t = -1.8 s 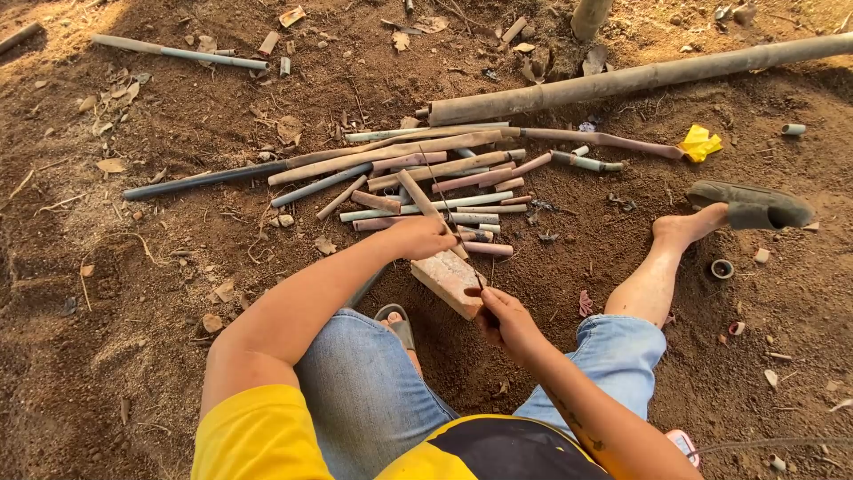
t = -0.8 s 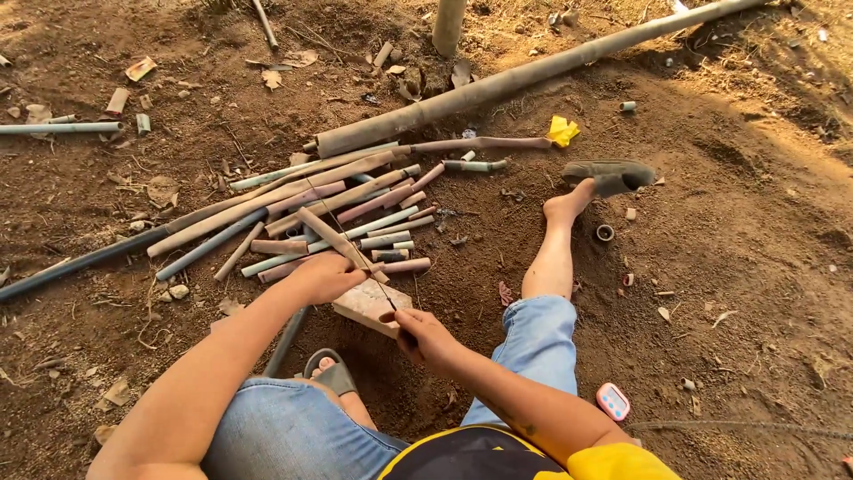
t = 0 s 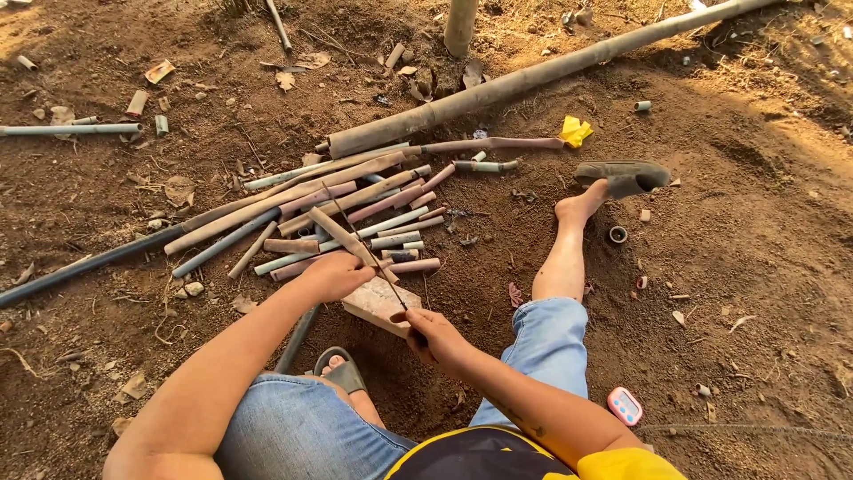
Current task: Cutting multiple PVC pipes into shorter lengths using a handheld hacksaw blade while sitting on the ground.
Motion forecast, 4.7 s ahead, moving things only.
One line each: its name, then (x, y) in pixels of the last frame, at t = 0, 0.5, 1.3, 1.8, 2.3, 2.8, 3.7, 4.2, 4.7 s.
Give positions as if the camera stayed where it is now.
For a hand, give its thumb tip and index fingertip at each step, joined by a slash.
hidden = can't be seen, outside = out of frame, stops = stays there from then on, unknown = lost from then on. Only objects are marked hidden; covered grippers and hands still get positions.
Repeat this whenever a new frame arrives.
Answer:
hacksaw blade with black handle: (378, 267) (382, 276) (375, 272) (377, 270) (385, 274) (395, 277) (387, 267) (392, 278) (393, 267)
dusty pink PVC pipe: (313, 284) (315, 283) hidden hidden (318, 286) (328, 283) (334, 288) (333, 282) (339, 288)
left hand: (369, 271)/(361, 284) (364, 272)/(357, 285) (366, 267)/(356, 278) (366, 287)/(356, 286) (369, 279)/(358, 275) (379, 277)/(369, 270) (389, 285)/(375, 282) stops

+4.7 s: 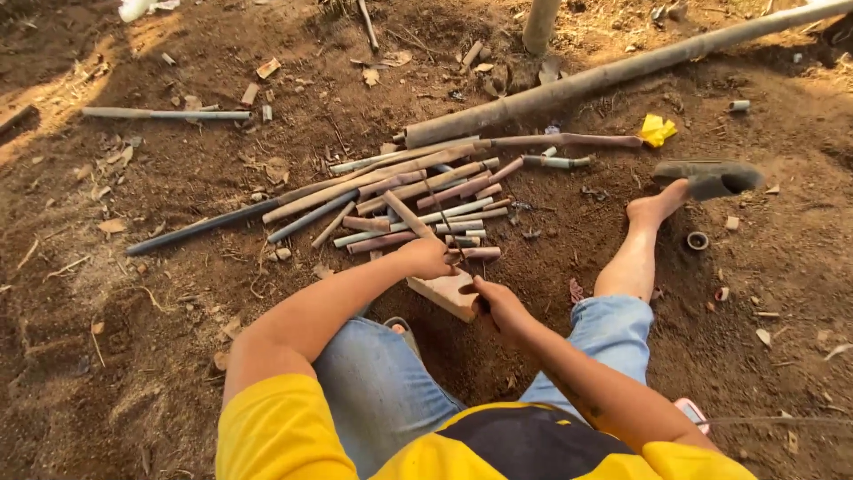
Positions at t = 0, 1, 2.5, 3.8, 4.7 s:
hacksaw blade with black handle: (457, 248) (450, 236) (454, 262) (452, 252) (476, 225)
dusty pink PVC pipe: (404, 265) (399, 261) (383, 261) (368, 273) (392, 268)
left hand: (450, 266)/(437, 266) (453, 268)/(438, 259) (438, 250)/(424, 256) (439, 278)/(423, 278) (421, 228)/(424, 238)
right hand: (477, 276)/(460, 292) (475, 272)/(460, 288) (471, 279)/(456, 297) (461, 295)/(456, 305) (503, 302)/(489, 293)

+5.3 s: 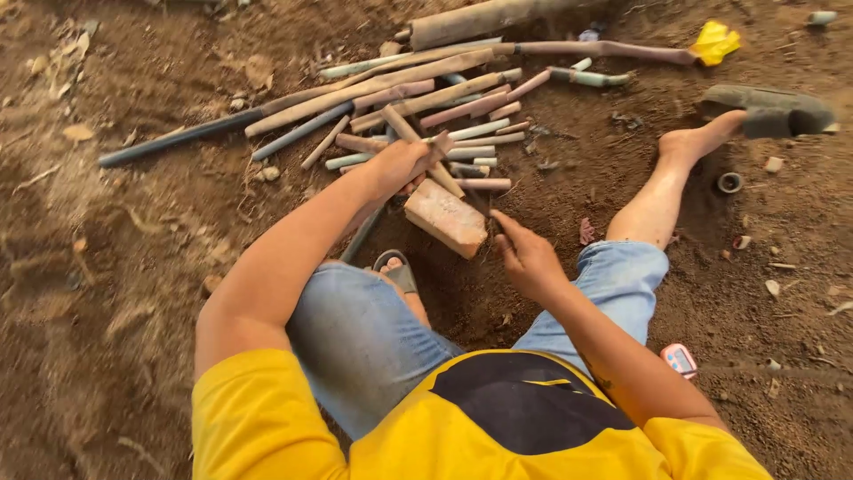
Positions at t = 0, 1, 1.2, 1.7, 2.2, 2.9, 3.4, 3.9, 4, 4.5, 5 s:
hacksaw blade with black handle: (488, 193) (456, 194) (458, 191) (452, 187) (449, 185) (445, 174) (451, 186) (452, 186) (455, 180) (451, 182) (461, 180)
dusty pink PVC pipe: (397, 180) (370, 184) (371, 187) (374, 190) (372, 182) (366, 185) (358, 196) (374, 194) (376, 189) (388, 201) (380, 204)
left hand: (430, 151)/(433, 168) (424, 172)/(415, 192) (422, 170)/(417, 190) (437, 180)/(418, 189) (429, 166)/(418, 177) (428, 170)/(419, 180) (439, 179)/(424, 187) (442, 179)/(429, 192) (436, 175)/(426, 190) (448, 195)/(438, 208) (453, 186)/(441, 202)
right hand: (500, 237)/(493, 212) (487, 227)/(475, 214) (485, 223)/(475, 211) (484, 226)/(473, 213) (484, 227)/(473, 215) (485, 226)/(474, 211) (484, 228)/(473, 214) (483, 225)/(473, 211) (488, 227)/(477, 214) (486, 227)/(476, 214) (487, 224)/(469, 227)

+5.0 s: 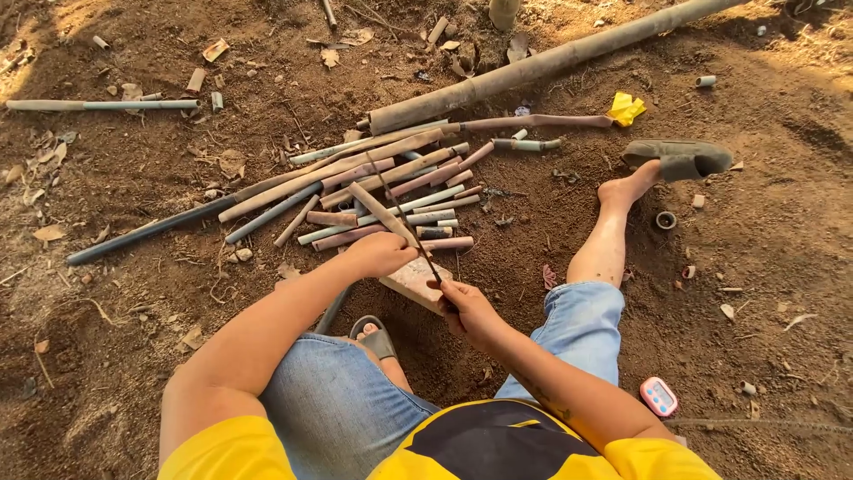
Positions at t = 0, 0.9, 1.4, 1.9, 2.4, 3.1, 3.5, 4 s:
left hand: (412, 248)/(403, 264) (416, 253)/(403, 264) (418, 247)/(405, 253) (420, 262)/(406, 269) (413, 253)/(400, 263) (398, 242)/(385, 249) (400, 239)/(384, 249) (411, 254)/(394, 258)

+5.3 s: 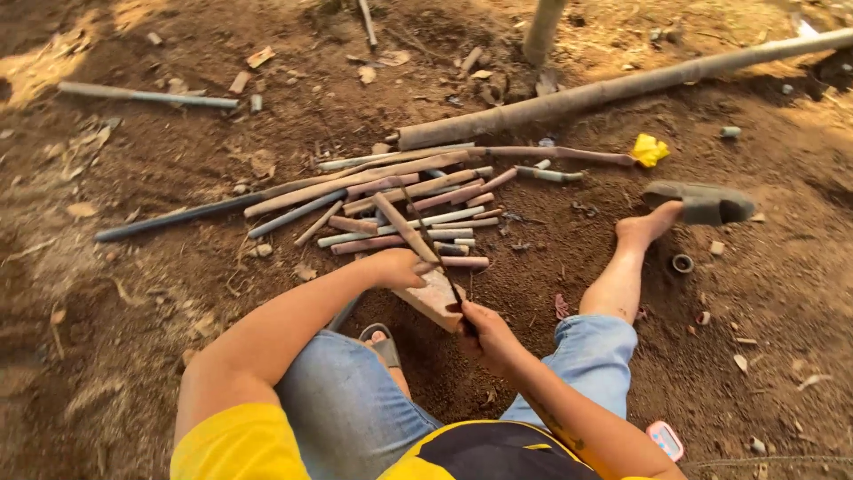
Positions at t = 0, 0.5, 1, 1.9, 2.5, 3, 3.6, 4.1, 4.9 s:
hacksaw blade with black handle: (441, 264) (453, 261) (444, 267) (455, 241) (442, 257) (458, 297) (442, 282) (448, 287) (439, 273)
dusty pink PVC pipe: (373, 276) (382, 274) (378, 269) (390, 272) (391, 263) (392, 265) (371, 267) stops
left hand: (430, 279)/(414, 281) (438, 285)/(423, 277) (433, 269)/(418, 266) (437, 238)/(439, 245) (424, 230)/(428, 247) (417, 238)/(418, 257) (413, 247)/(407, 269) (427, 259)/(422, 276) (425, 267)/(413, 271)
right hand: (467, 301)/(452, 309) (474, 299)/(457, 307) (471, 308)/(457, 316) (492, 313)/(471, 315) (486, 323)/(467, 326) (479, 327)/(462, 330) (473, 324)/(458, 327) (470, 322)/(455, 327) (466, 324)/(451, 323)

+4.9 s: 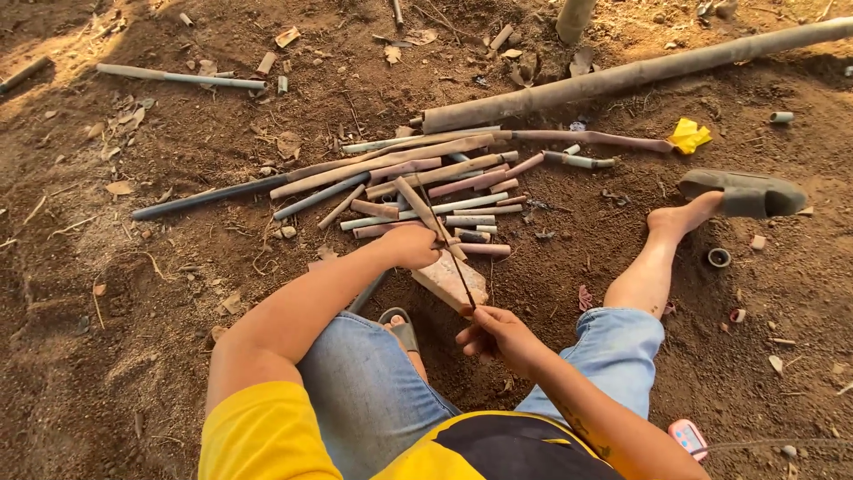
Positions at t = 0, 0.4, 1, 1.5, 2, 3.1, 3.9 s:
dusty pink PVC pipe: (384, 253) (389, 258) (379, 260) (366, 246) (374, 258) (376, 256) (366, 248)
left hand: (438, 251)/(426, 254) (434, 254)/(422, 261) (443, 273)/(425, 266) (432, 258)/(414, 253) (443, 265)/(425, 263) (443, 269)/(430, 254) (429, 269)/(417, 252)

